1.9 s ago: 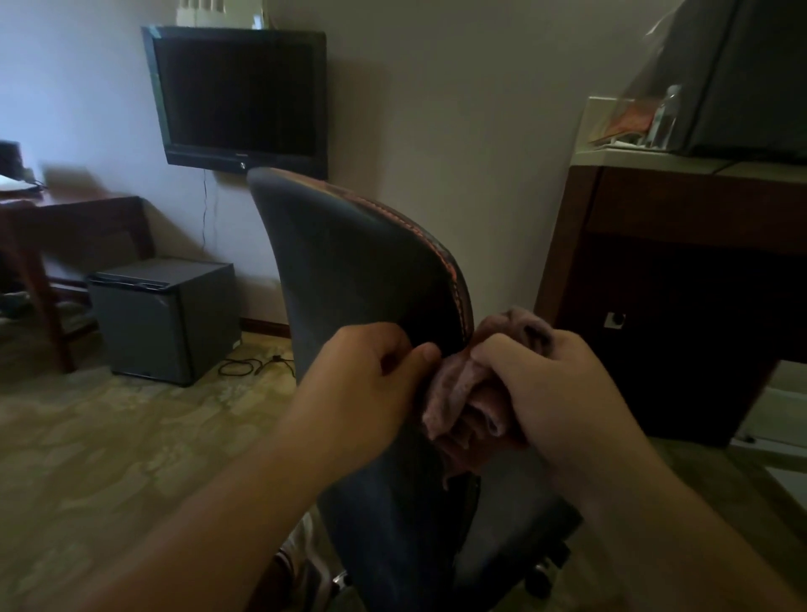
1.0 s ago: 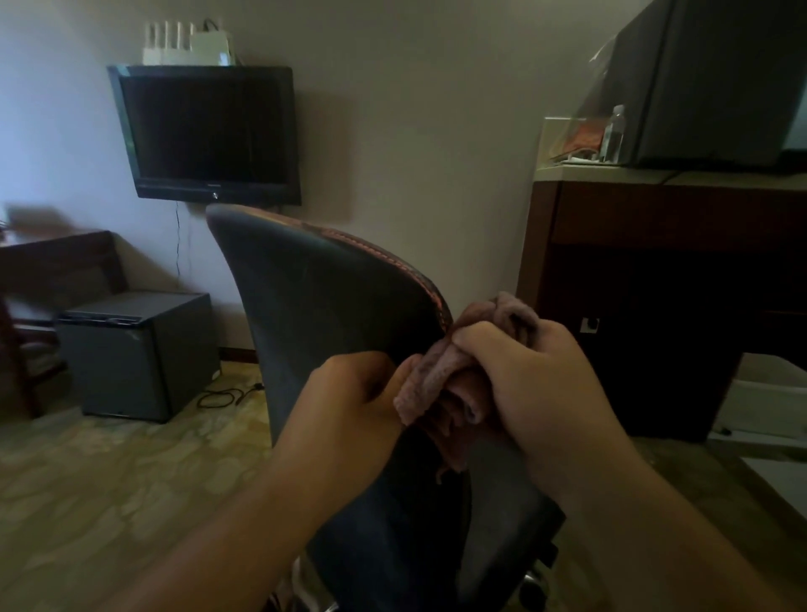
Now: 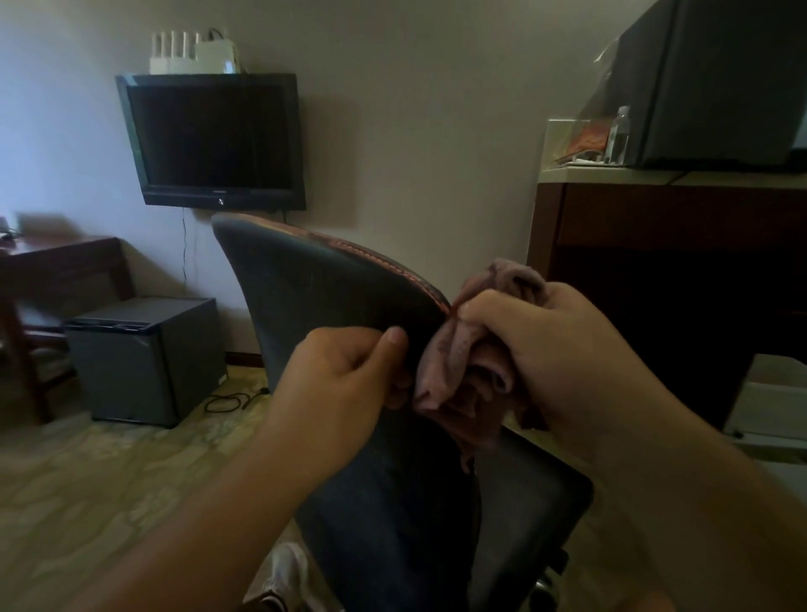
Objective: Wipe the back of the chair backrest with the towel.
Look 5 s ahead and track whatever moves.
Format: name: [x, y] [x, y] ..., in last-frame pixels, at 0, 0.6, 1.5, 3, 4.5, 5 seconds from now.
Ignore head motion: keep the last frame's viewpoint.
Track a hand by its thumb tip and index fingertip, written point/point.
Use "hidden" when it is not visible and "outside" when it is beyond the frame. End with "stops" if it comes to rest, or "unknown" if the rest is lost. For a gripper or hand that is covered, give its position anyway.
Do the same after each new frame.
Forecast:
mauve towel: [474, 363] [508, 349] [554, 348] [586, 349] [642, 298] [623, 288]
black swivel office chair: [393, 448] [413, 448] [417, 451] [396, 410] [393, 377] [396, 373]
left hand: [398, 331]/[401, 388] [432, 328]/[435, 388] [482, 333]/[479, 395] [496, 334]/[485, 391] [559, 338]/[538, 402] [574, 339]/[541, 402]
right hand: [451, 310]/[445, 339] [483, 297]/[489, 327] [523, 356]/[546, 250] [553, 344]/[545, 322] [598, 282]/[581, 271] [578, 283]/[573, 276]

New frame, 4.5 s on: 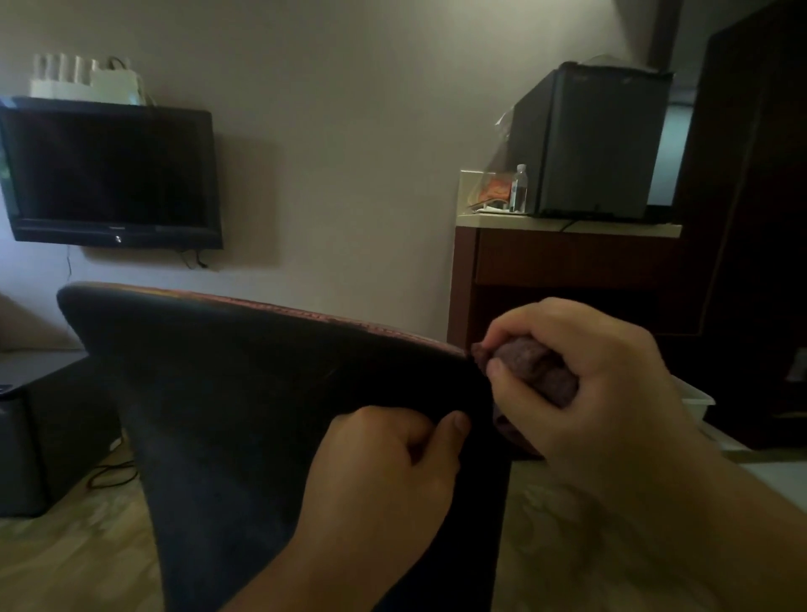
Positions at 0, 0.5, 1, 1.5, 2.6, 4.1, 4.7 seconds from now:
mauve towel: [530, 376] [514, 365] [539, 367] [530, 360] [519, 335] [539, 341] [536, 333]
black swivel office chair: [296, 467] [299, 463] [301, 475] [296, 471] [310, 454] [296, 446] [330, 456]
left hand: [465, 410]/[449, 476] [477, 412]/[453, 476] [479, 419]/[461, 477] [457, 386]/[456, 452] [480, 390]/[471, 458] [477, 385]/[461, 432] [438, 364]/[426, 423]
right hand: [491, 362]/[477, 348] [475, 361]/[471, 352] [502, 364]/[492, 356] [491, 363]/[483, 352] [482, 344]/[472, 338] [500, 346]/[494, 335] [497, 335]/[495, 327]

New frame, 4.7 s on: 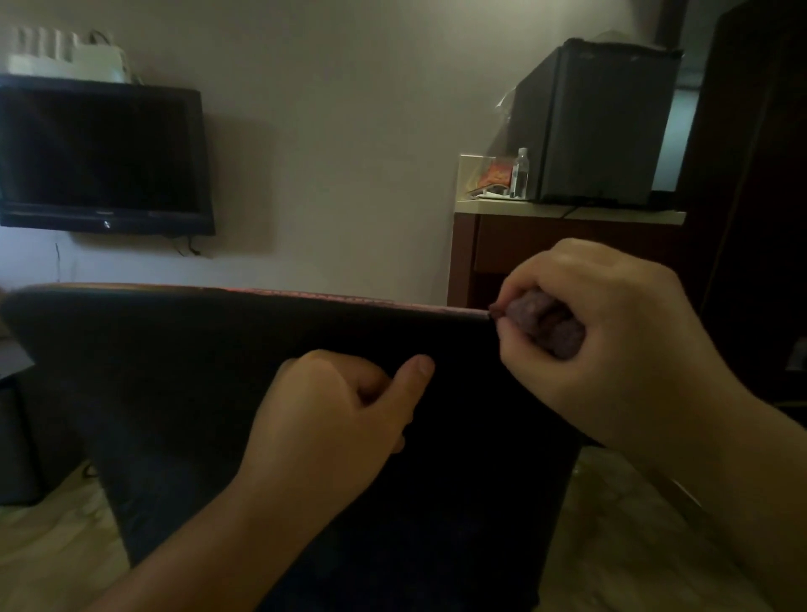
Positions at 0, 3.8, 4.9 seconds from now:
mauve towel: [542, 323] [584, 340] [560, 346]
black swivel office chair: [309, 461] [346, 354] [333, 387]
left hand: [430, 358]/[418, 422] [511, 365]/[503, 358] [434, 361]/[437, 357]
right hand: [497, 326]/[495, 316] [544, 349]/[546, 328] [528, 338]/[526, 326]

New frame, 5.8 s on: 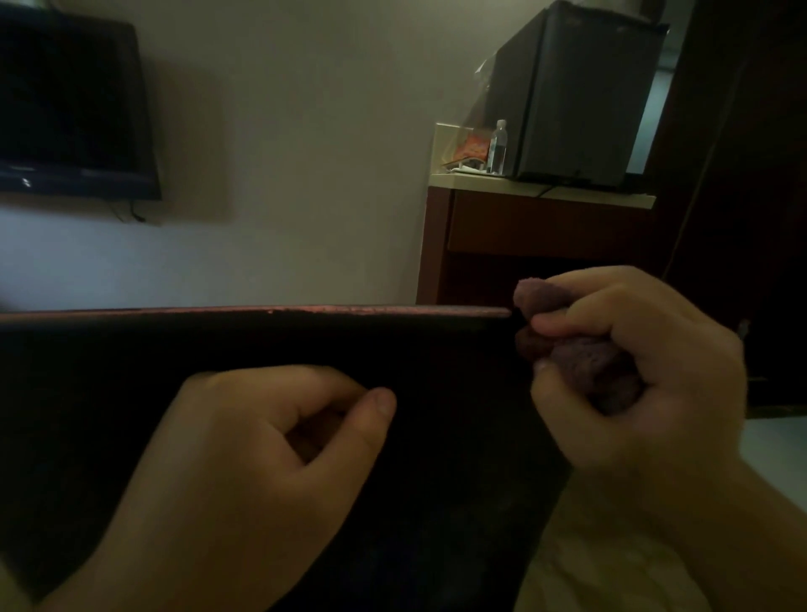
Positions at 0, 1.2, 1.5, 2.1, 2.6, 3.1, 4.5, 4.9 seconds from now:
mauve towel: [580, 358] [550, 375] [548, 376] [550, 372] [525, 384] [527, 374] [525, 384] [545, 350]
black swivel office chair: [277, 454] [244, 464] [246, 466] [248, 475] [230, 474] [226, 475] [213, 478] [238, 485]
left hand: [400, 411]/[413, 368] [450, 442]/[456, 432] [475, 425]/[475, 427] [501, 451]/[469, 445] [444, 405]/[428, 437] [491, 431]/[461, 432] [450, 397]/[436, 425] [473, 405]/[454, 422]
right hand: [533, 347]/[530, 331] [515, 371]/[504, 342] [515, 368]/[506, 341] [510, 362]/[501, 333] [484, 371]/[478, 349] [491, 366]/[484, 348] [484, 375]/[479, 353] [502, 348]/[498, 322]

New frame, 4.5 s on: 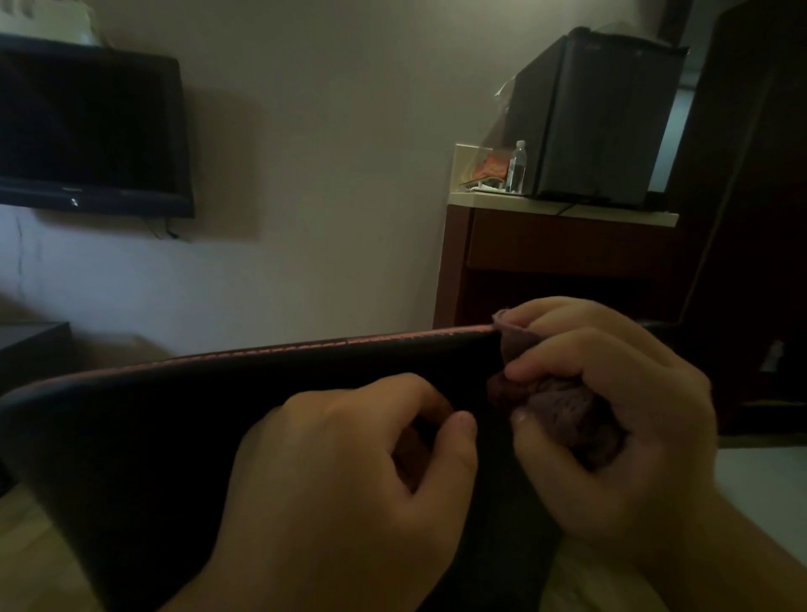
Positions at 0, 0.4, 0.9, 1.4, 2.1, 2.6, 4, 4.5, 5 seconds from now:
mauve towel: [557, 401] [577, 370] [588, 377] [597, 381] [602, 368] [582, 377] [559, 368] [618, 388] [620, 386]
black swivel office chair: [277, 480] [297, 487] [288, 502] [290, 529] [307, 533] [300, 533] [291, 504] [344, 512] [374, 585]
left hand: [490, 412]/[474, 438] [512, 420]/[490, 436] [559, 450]/[522, 443] [595, 487]/[562, 471] [552, 477]/[539, 442] [548, 510]/[535, 472] [540, 468]/[519, 418] [586, 457]/[544, 396] [577, 552]/[529, 419]
right hand: [517, 393]/[513, 371] [535, 367]/[531, 343] [553, 380]/[534, 352] [559, 381]/[539, 352] [562, 370]/[544, 344] [545, 381]/[524, 358] [527, 378]/[500, 356] [580, 398]/[554, 368] [577, 380]/[554, 361]

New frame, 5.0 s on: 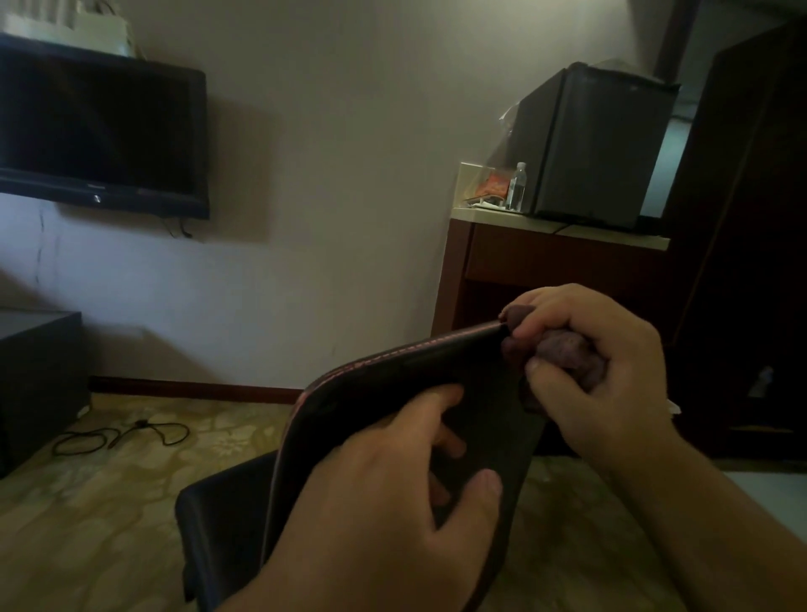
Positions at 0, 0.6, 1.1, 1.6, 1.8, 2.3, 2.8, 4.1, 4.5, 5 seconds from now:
mauve towel: [560, 356] [573, 376] [553, 388] [545, 390] [550, 374] [538, 374] [531, 381] [532, 394] [546, 408] [532, 433]
black swivel office chair: [366, 480] [368, 487] [362, 468] [356, 474] [355, 473] [354, 482] [352, 491] [357, 501] [366, 539] [410, 589]
left hand: [514, 467]/[483, 367] [543, 479]/[512, 361] [556, 496]/[513, 355] [527, 452]/[483, 359] [540, 513]/[506, 363] [534, 490]/[501, 367] [540, 505]/[512, 376] [538, 487]/[501, 398] [583, 505]/[539, 383] [365, 489]/[353, 389]
right hand: [528, 352]/[512, 337] [541, 370]/[527, 350] [524, 378]/[513, 364] [518, 385]/[506, 368] [523, 372]/[510, 358] [506, 374]/[492, 354] [503, 381]/[484, 358] [504, 400]/[486, 378] [523, 413]/[496, 390] [502, 429]/[481, 409]

